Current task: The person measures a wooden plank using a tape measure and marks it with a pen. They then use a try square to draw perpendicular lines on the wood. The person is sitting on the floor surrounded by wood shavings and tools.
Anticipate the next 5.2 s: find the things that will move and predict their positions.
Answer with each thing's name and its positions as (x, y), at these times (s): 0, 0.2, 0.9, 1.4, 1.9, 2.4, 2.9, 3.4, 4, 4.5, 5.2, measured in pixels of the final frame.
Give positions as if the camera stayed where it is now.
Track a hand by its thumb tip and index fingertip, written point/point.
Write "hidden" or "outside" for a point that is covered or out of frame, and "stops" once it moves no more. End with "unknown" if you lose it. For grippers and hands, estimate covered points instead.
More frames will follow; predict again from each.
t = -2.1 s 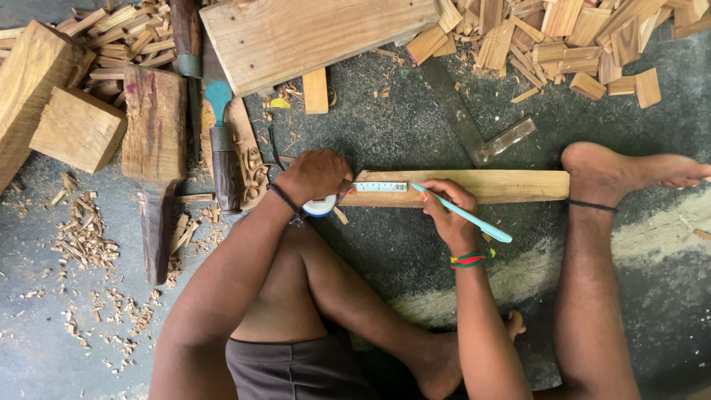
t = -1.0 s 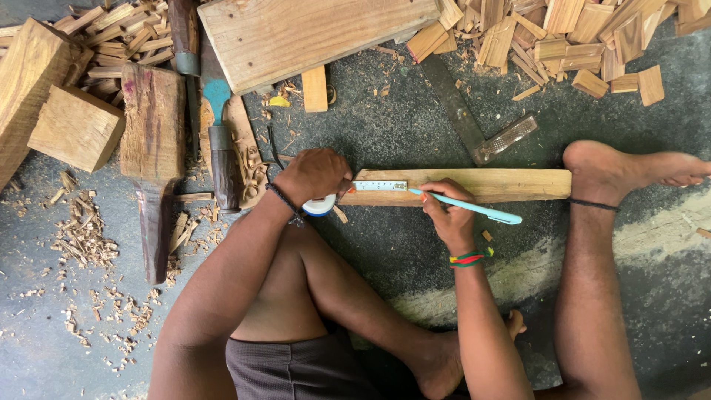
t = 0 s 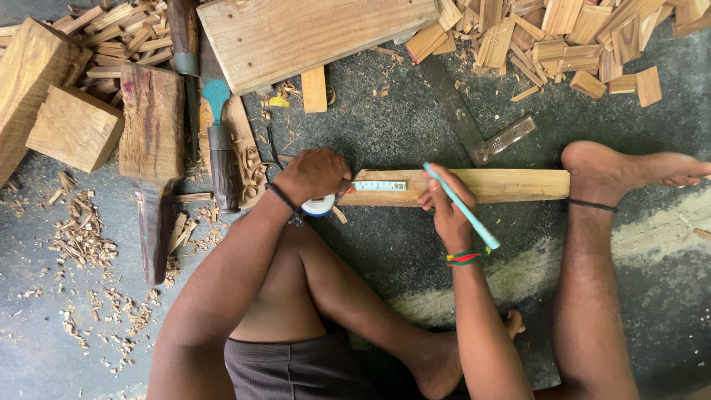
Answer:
light blue pen: (461, 206) (449, 205) (417, 205) (423, 203) (425, 203) (425, 205) (445, 199) (487, 214) (464, 221) (468, 211) (459, 210)
left hand: (353, 191)/(336, 195) (352, 192)/(335, 196) (351, 191)/(336, 194) (354, 192)/(343, 186) (354, 190)/(345, 181) stops
right hand: (435, 184)/(431, 169) (430, 178)/(426, 163) (398, 183)/(402, 176) (404, 182)/(406, 177) (405, 181)/(407, 178) (405, 180)/(409, 176) (422, 174)/(420, 160) (463, 183)/(435, 182) (428, 197)/(430, 188) (427, 194)/(426, 188) (420, 196)/(420, 192)

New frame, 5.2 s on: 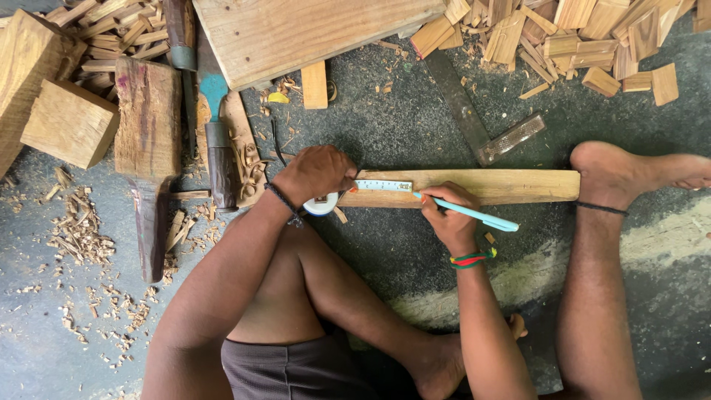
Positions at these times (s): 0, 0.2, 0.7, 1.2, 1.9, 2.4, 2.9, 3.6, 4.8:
white and blue tape measure: (320, 203) (320, 203) (320, 204) (320, 204) (320, 203) (321, 203) (320, 202) (321, 201) (347, 203)
light blue pen: (465, 211) (464, 211) (464, 210) (464, 210) (464, 208) (465, 207) (465, 204) (466, 204) (448, 218)
left hand: (356, 188)/(350, 178) (354, 189)/(349, 178) (355, 188)/(348, 180) (355, 189)/(347, 179) (355, 188)/(349, 178) (354, 187)/(349, 178) (354, 186)/(346, 179) (355, 186)/(349, 176) (383, 193)/(377, 187)

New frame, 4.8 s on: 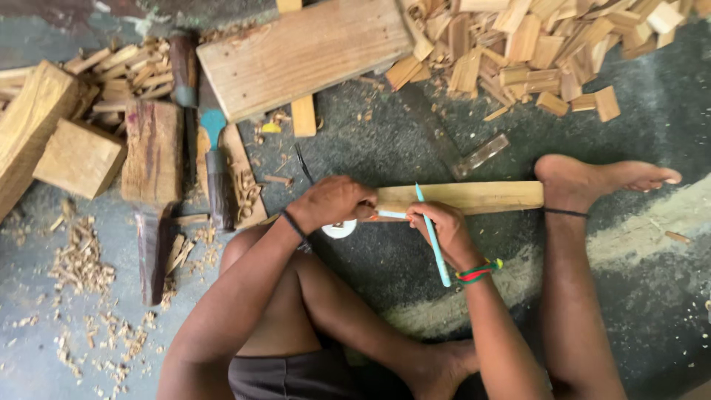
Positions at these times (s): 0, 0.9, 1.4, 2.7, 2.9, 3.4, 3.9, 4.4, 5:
white and blue tape measure: (339, 227) (313, 216) (310, 214) (311, 219) stops
light blue pen: (432, 234) (460, 209) (454, 209) (449, 211) (444, 211) (444, 212) (429, 212) stops
left hand: (371, 216)/(365, 210) (344, 196)/(330, 188) (342, 197)/(336, 188) (341, 201)/(332, 194) (343, 201)/(333, 197) (341, 207)/(330, 200) (346, 203)/(337, 199) stops
right hand: (412, 218)/(413, 213) (441, 195)/(443, 193) (438, 199)/(443, 194) (433, 200)/(442, 197) (432, 200)/(439, 197) (430, 201)/(436, 196) (411, 201)/(419, 196) stops

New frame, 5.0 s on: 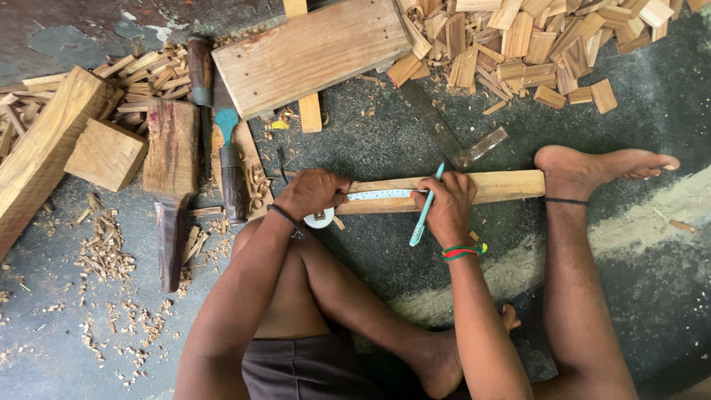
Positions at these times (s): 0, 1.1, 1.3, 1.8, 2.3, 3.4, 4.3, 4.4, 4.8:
light blue pen: (428, 204) (426, 204) (428, 203) (431, 201) (463, 216) (453, 211) (440, 208) stops
right hand: (411, 196)/(422, 189) (410, 198)/(420, 192) (410, 197)/(420, 192) (412, 193)/(424, 183) (460, 201)/(446, 173) (413, 200)/(409, 198) (403, 199)/(402, 197) stops

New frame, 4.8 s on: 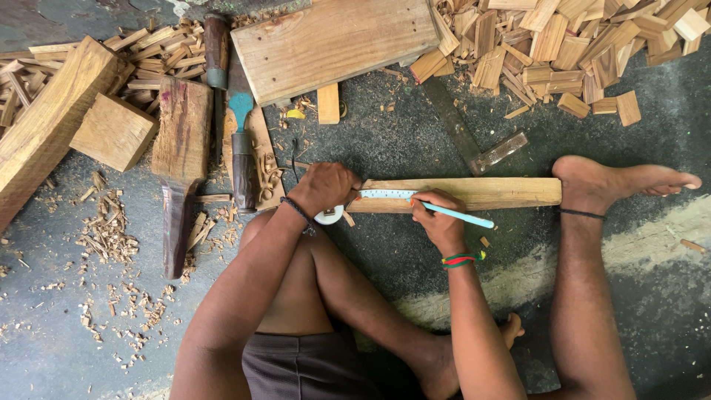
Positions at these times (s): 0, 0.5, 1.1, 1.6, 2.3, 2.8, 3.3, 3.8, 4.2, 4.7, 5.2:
white and blue tape measure: (329, 213) (328, 213) (329, 213) (329, 212) (328, 212) (329, 212) (334, 212) (336, 213) (336, 215) (338, 210) (346, 215)
light blue pen: (452, 213) (451, 212) (452, 212) (455, 209) (453, 210) (453, 209) (497, 225) (442, 211) (446, 213) (570, 205) (518, 212)
left hand: (358, 194)/(352, 191) (358, 194)/(352, 191) (358, 192)/(353, 191) (357, 192)/(352, 190) (358, 192)/(354, 190) (358, 192)/(353, 189) (362, 187)/(359, 186) (367, 193)/(361, 188) (369, 197)/(364, 182) (371, 195)/(368, 189) (376, 195)/(373, 181)
right hand: (414, 200)/(413, 197) (413, 200)/(413, 196) (414, 201)/(413, 198) (415, 197)/(413, 194) (414, 198)/(413, 196) (416, 198)/(414, 195) (485, 192)/(483, 175) (427, 194)/(433, 184) (429, 192)/(434, 191) (545, 187)/(553, 187) (498, 187)/(513, 178)

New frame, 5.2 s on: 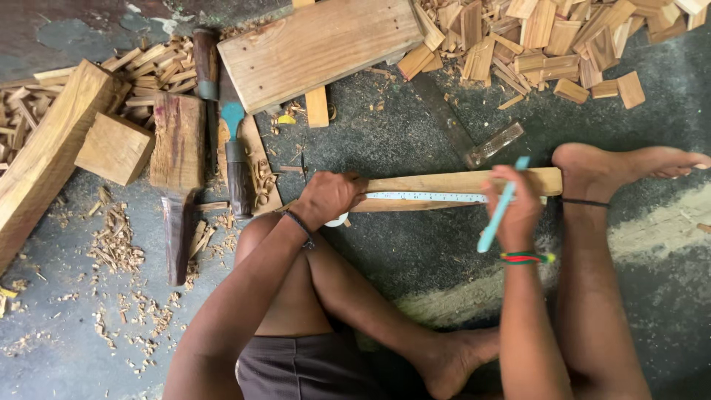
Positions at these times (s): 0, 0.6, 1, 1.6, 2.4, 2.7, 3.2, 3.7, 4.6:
light blue pen: (503, 204) (428, 207) (457, 208) (428, 220) (429, 205) stops
left hand: (364, 196)/(361, 183) (362, 195)/(355, 189) (362, 197)/(355, 192) (361, 202)/(358, 194) (353, 198)/(347, 191) stops
right hand: (483, 180)/(495, 170) (409, 198)/(413, 179) (435, 188)/(438, 177) (409, 202)/(407, 195) (411, 191)/(417, 185) stops

